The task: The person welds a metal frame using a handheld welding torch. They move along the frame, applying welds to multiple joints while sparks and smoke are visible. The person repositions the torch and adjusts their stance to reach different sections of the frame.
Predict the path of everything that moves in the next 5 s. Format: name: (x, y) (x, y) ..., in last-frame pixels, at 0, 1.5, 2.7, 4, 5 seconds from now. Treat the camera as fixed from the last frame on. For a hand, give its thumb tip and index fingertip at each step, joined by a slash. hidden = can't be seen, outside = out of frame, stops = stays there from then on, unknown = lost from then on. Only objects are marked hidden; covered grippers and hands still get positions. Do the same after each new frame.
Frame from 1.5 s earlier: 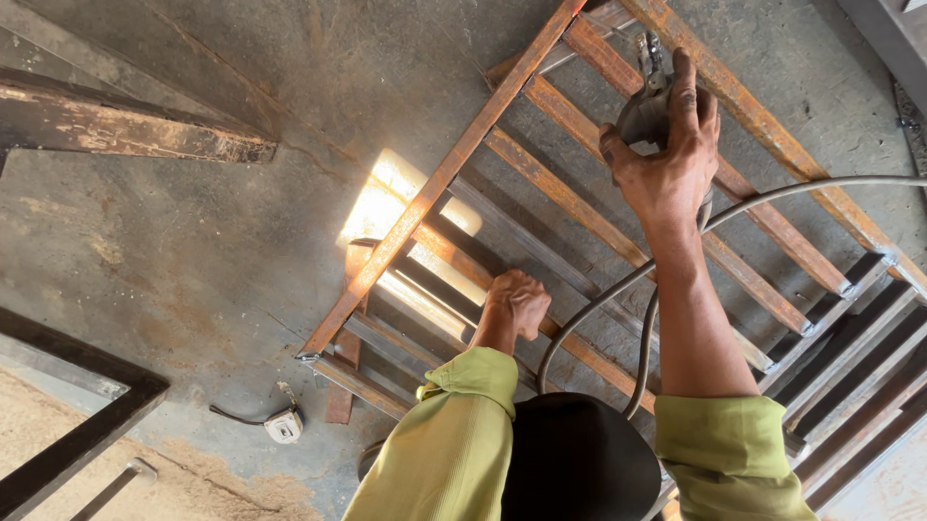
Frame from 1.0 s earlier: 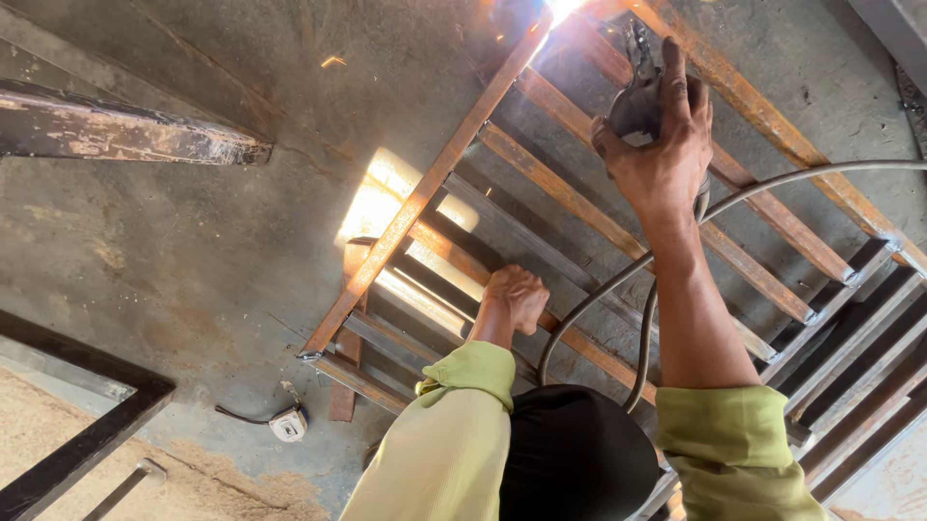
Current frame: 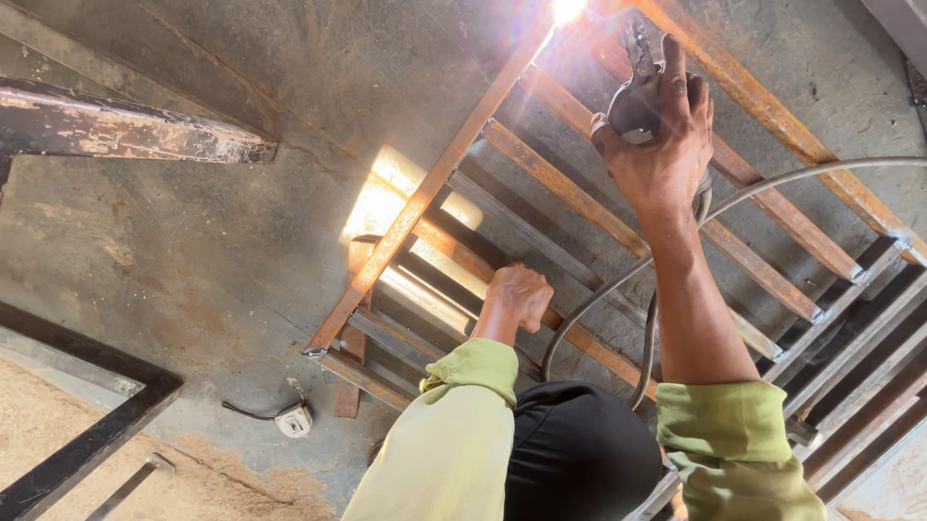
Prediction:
right hand: (601, 127)/(676, 40) (592, 136)/(667, 49) (591, 132)/(661, 52) (600, 118)/(680, 35) (600, 121)/(671, 38)

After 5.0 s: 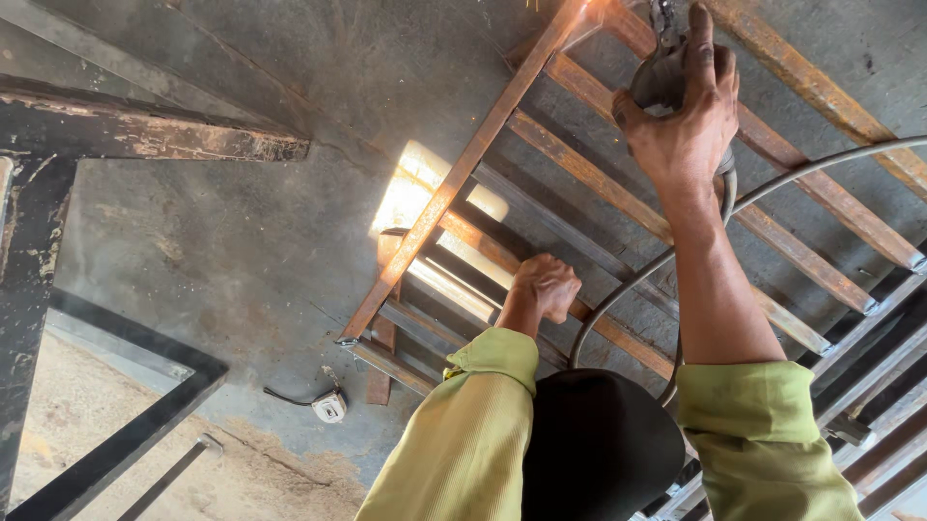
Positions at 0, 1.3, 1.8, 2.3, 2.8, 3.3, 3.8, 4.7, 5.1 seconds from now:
black welding torch (electrode holder) with cable: (660, 75) (656, 80) (658, 83) (657, 82) (666, 74) (660, 79) (654, 84) (623, 134) (623, 133)
right hand: (628, 106)/(703, 15) (626, 112)/(698, 23) (629, 114)/(698, 22) (625, 114)/(695, 20) (631, 105)/(713, 18) (643, 111)/(701, 17) (627, 115)/(693, 22) (596, 160)/(652, 82) (597, 158)/(649, 81)

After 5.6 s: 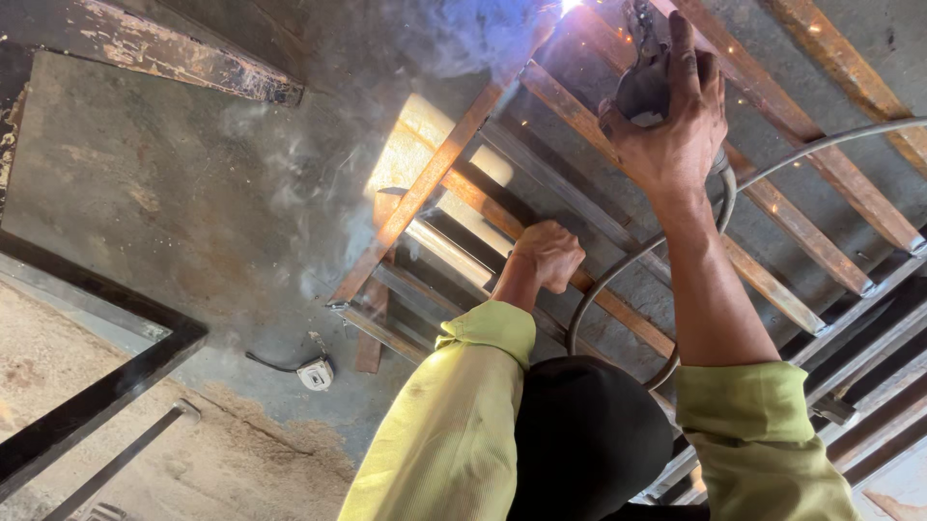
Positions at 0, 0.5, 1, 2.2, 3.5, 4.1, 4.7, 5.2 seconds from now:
black welding torch (electrode holder) with cable: (646, 85) (646, 84) (644, 84) (645, 83) (685, 81) (647, 82) stops
right hand: (614, 114)/(684, 23) (611, 114)/(683, 25) (610, 113)/(678, 27) (610, 114)/(684, 27) (649, 97)/(689, 46) (614, 112)/(680, 25) (618, 119)/(680, 28) (612, 115)/(676, 27)

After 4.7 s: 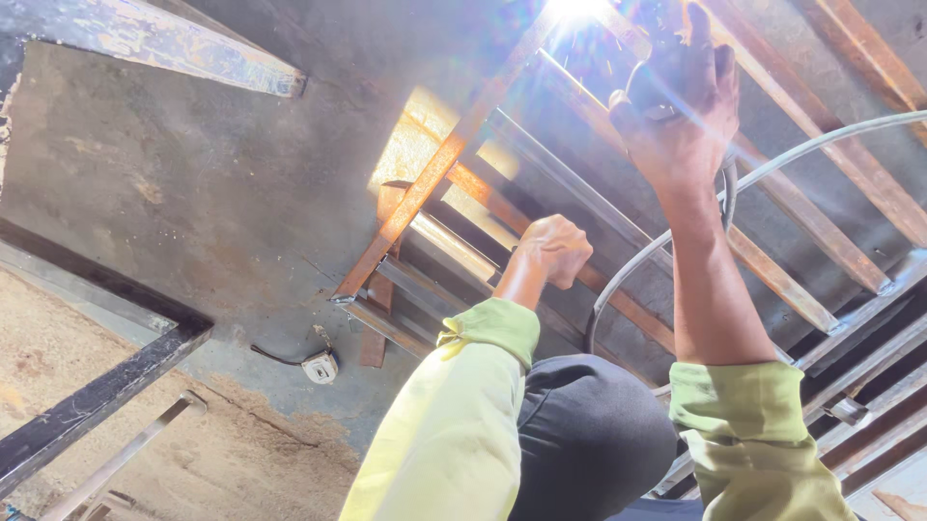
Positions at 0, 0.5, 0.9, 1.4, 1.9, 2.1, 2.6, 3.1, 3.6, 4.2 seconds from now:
right hand: (629, 110)/(696, 13) (622, 106)/(692, 12) (618, 105)/(687, 11) (624, 107)/(697, 15) (618, 105)/(688, 14) (614, 106)/(683, 15) (616, 109)/(682, 15) (612, 109)/(677, 17) (611, 110)/(676, 19) (629, 110)/(726, 30)

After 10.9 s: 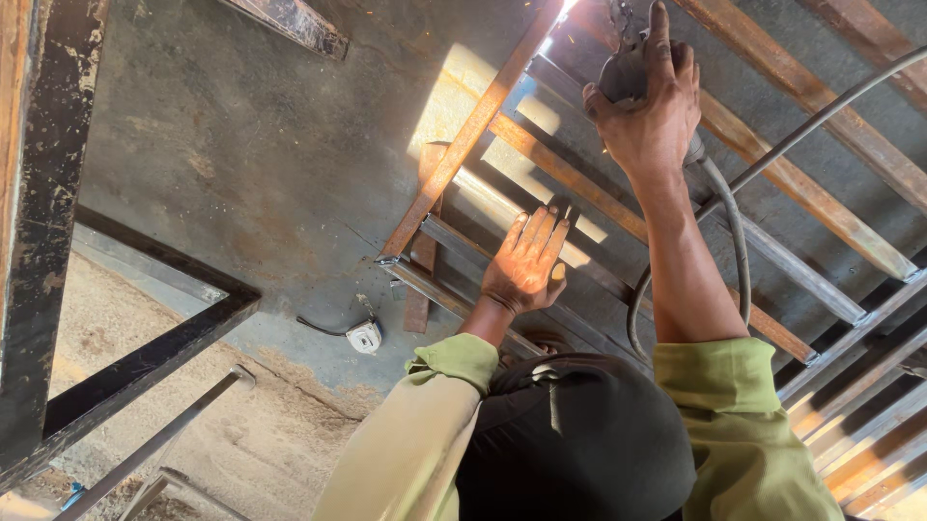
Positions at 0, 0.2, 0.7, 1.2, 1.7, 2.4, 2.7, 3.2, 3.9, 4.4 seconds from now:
black welding torch (electrode holder) with cable: (626, 72) (627, 74) (624, 74) (623, 74) (620, 74) (619, 74) (633, 87) (604, 114) (597, 118) (592, 117)
right hand: (593, 97)/(662, 9) (593, 101)/(661, 12) (590, 97)/(658, 15) (591, 100)/(659, 9) (588, 99)/(655, 13) (585, 98)/(651, 12) (593, 108)/(680, 28) (568, 137)/(636, 54) (566, 139)/(627, 56) (561, 141)/(617, 60)

